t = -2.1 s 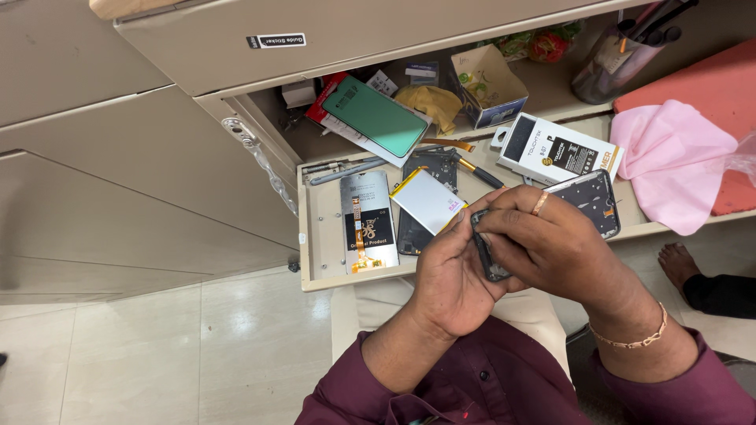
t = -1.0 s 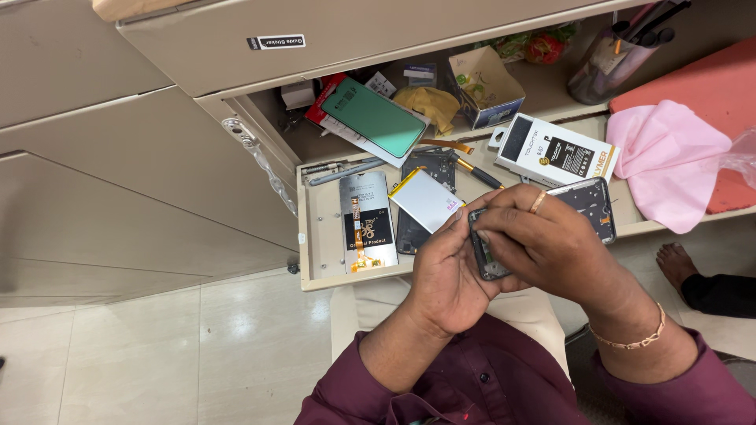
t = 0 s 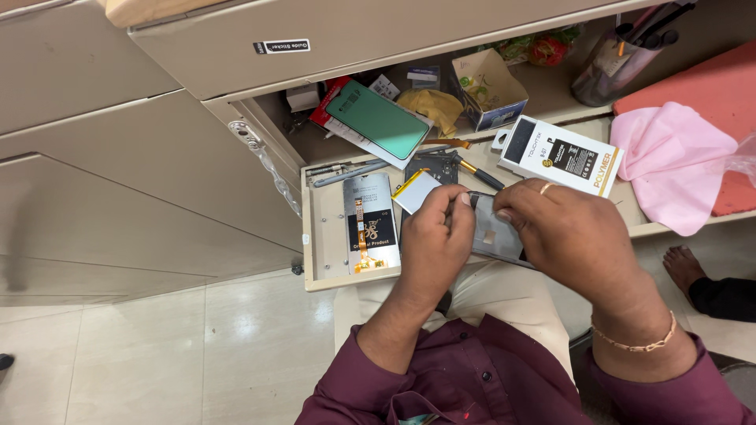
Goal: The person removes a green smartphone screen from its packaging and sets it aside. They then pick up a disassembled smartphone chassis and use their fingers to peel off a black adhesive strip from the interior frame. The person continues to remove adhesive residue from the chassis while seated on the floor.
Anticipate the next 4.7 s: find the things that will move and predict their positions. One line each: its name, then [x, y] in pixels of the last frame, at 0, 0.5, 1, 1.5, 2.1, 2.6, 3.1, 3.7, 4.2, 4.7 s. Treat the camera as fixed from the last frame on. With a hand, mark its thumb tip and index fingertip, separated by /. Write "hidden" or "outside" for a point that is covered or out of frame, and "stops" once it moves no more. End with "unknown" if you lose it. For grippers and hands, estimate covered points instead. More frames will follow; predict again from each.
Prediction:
disassembled smartphone chassis: [532, 236] [524, 242] [532, 237] [529, 240] [531, 239] [524, 237] [529, 239] [531, 241] [519, 250] [520, 239]
left hand: [466, 199]/[464, 193] [461, 211]/[463, 195] [467, 216]/[469, 191] [462, 213]/[466, 195] [461, 208]/[466, 194] [445, 214]/[461, 183] [472, 201]/[468, 195] [470, 213]/[462, 204] [444, 194]/[491, 185] [447, 198]/[484, 186]
right hand: [508, 218]/[505, 209] [517, 224]/[496, 218] [518, 218]/[504, 215] [510, 221]/[497, 219] [520, 221]/[504, 220] [529, 219]/[510, 211] [529, 221]/[511, 214] [526, 219]/[520, 211] [499, 216]/[498, 201] [482, 220]/[470, 200]

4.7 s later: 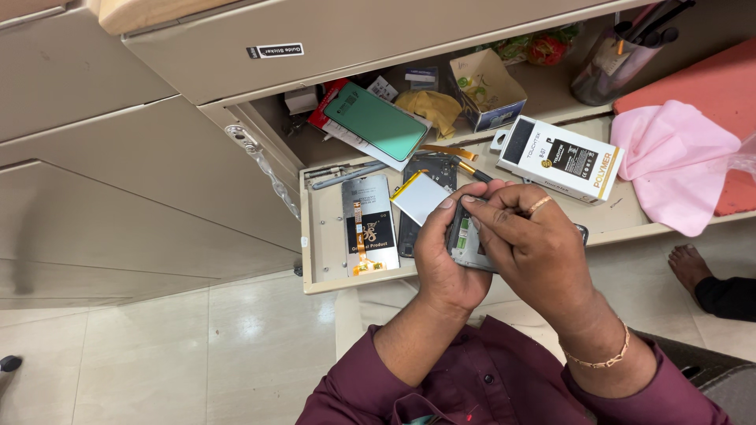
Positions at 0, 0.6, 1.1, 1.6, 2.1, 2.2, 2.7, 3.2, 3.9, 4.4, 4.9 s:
disassembled smartphone chassis: [517, 240] [508, 227] [508, 228] [504, 226] [504, 227] [505, 228] [511, 228] [511, 227] [513, 226] [518, 231] [518, 235]
left hand: [444, 200]/[481, 187] [433, 200]/[458, 183] [431, 202]/[457, 185] [430, 200]/[454, 182] [432, 200]/[459, 184] [432, 199]/[457, 184] [435, 198]/[463, 182] [438, 195]/[468, 180] [441, 196]/[471, 179] [446, 198]/[475, 187] [448, 201]/[473, 188]
right hand: [479, 222]/[467, 201] [479, 229]/[484, 211] [476, 231]/[486, 218] [481, 237]/[468, 227] [477, 229]/[473, 203] [480, 231]/[472, 206] [467, 215]/[459, 192] [467, 207]/[467, 189] [466, 202]/[464, 190] [466, 224]/[463, 212] [471, 218]/[469, 205]

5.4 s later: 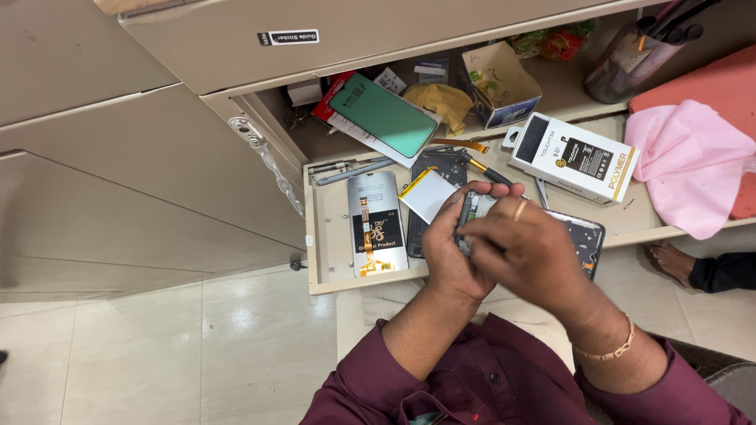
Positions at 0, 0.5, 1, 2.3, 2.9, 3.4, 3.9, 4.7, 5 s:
right hand: [473, 242]/[470, 232] [478, 231]/[475, 218] [474, 241]/[470, 229] [470, 247]/[464, 235] [471, 246]/[466, 231] [477, 233]/[472, 219] [478, 230]/[475, 216] [486, 205]/[488, 197] [475, 224]/[477, 214]

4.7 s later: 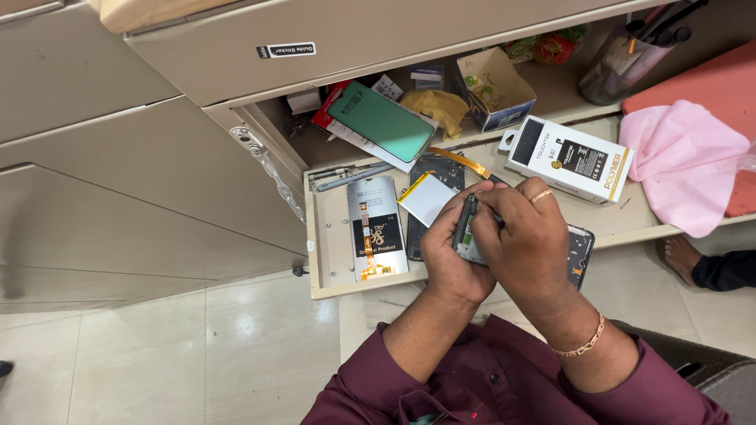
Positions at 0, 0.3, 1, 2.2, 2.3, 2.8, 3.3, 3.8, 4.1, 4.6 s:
right hand: [483, 205]/[485, 197] [473, 224]/[474, 214] [477, 253]/[461, 249] [484, 204]/[487, 189] [484, 206]/[486, 189] [480, 202]/[482, 188] [472, 228]/[473, 214] [460, 249]/[461, 238] [457, 264]/[457, 251] [465, 266]/[457, 253]

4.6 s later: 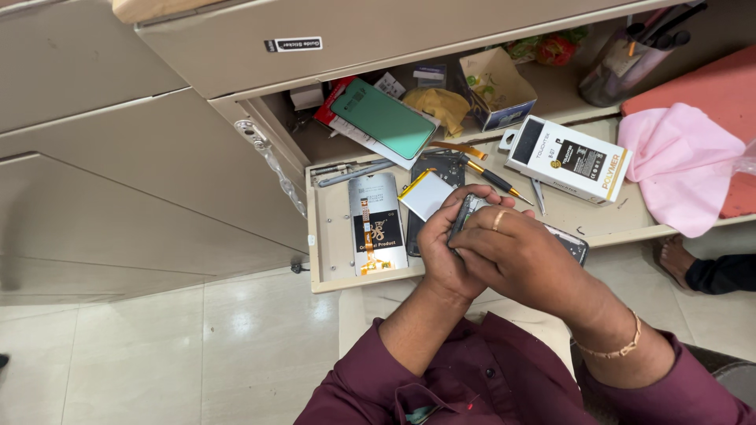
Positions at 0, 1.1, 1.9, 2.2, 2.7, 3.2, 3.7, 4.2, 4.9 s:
left hand: [457, 206]/[484, 192] [424, 193]/[491, 185] [439, 194]/[485, 183] [450, 197]/[490, 183] [456, 197]/[492, 185] [458, 199]/[490, 187] stops
right hand: [466, 263]/[459, 250] [482, 260]/[467, 256] [492, 208]/[491, 185] [495, 207]/[499, 193] [478, 233]/[475, 214] [478, 229]/[478, 220] [497, 203]/[497, 193] [466, 260]/[462, 246] [465, 249]/[460, 237]

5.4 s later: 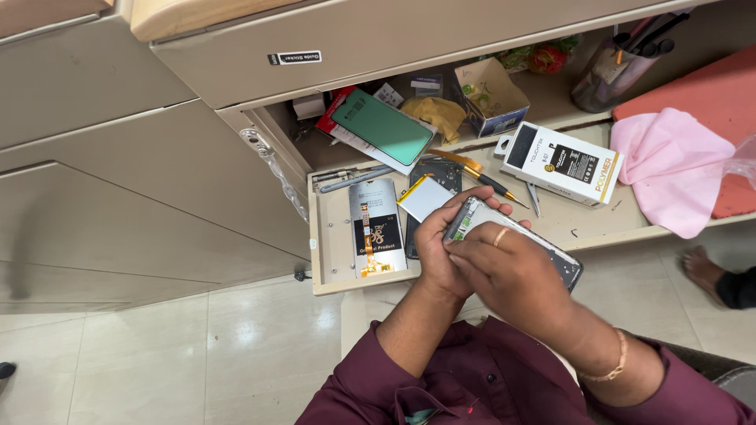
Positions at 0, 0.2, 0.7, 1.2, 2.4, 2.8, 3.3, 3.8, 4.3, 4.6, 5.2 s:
black adhesive strip: hidden hidden hidden hidden [479, 233] [500, 239] [585, 227] [565, 219] [596, 212] [548, 207] [537, 205]
left hand: [453, 208]/[487, 192] [454, 208]/[487, 188] [455, 210]/[478, 192] [454, 211]/[472, 195] [449, 205]/[475, 192] [443, 200]/[479, 191] [442, 200]/[481, 191] [438, 194]/[488, 185] [430, 194]/[489, 169] [437, 197]/[492, 174] [436, 198]/[495, 174]
right hand: [459, 262]/[450, 246] [493, 218]/[486, 204] [490, 218]/[486, 205] [490, 213]/[484, 196] [490, 232]/[495, 226] [518, 234]/[523, 234] [559, 203]/[546, 219] [523, 229]/[528, 223] [547, 205]/[537, 194] [502, 212]/[502, 197] [502, 196]/[501, 180]

